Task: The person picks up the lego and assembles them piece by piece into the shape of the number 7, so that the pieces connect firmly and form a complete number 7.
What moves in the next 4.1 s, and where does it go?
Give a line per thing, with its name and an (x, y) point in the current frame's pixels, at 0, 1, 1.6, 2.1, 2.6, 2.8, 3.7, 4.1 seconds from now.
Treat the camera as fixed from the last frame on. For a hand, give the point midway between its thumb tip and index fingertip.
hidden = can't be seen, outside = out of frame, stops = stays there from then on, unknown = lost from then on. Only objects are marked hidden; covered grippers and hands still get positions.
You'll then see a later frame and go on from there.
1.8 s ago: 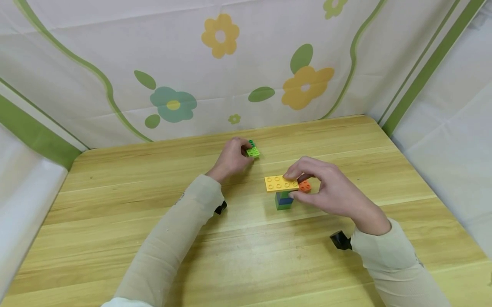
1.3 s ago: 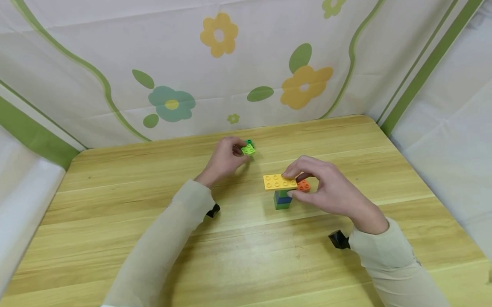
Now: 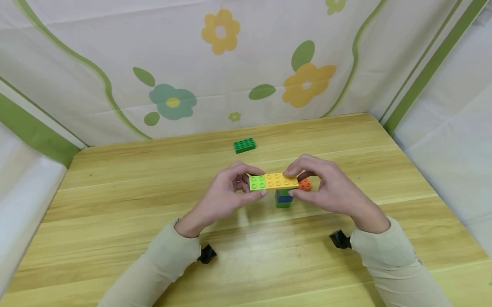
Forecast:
small lime green lego plate: (258, 182) (257, 184) (252, 188) (234, 192) (225, 193) (222, 193) (220, 190) (219, 184)
green and blue lego tower with yellow plate: (283, 190) (282, 191) (278, 194) (265, 197) (257, 198) (253, 198) (251, 196) (250, 190)
long green lego brick: (244, 145) (244, 145) (244, 145) (244, 145) (244, 145) (245, 146) (247, 147) (254, 139)
left hand: (266, 186) (268, 187) (263, 189) (245, 193) (236, 194) (232, 194) (229, 192) (229, 187)
right hand: (291, 188) (290, 188) (283, 190) (278, 151) (251, 142) (249, 143) (252, 145) (260, 138)

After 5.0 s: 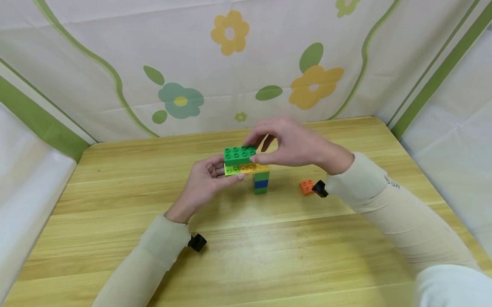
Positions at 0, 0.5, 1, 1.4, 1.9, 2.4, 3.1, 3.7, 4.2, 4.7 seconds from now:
small orange lego brick: (307, 187) (307, 187) (307, 187) (307, 187) (307, 187) (307, 187) (307, 187) (307, 188) (276, 155) (264, 158)
right hand: (249, 154) (244, 164) (246, 167) (247, 168) (248, 167) (247, 168) (297, 169) (310, 190) (278, 158) (266, 162)

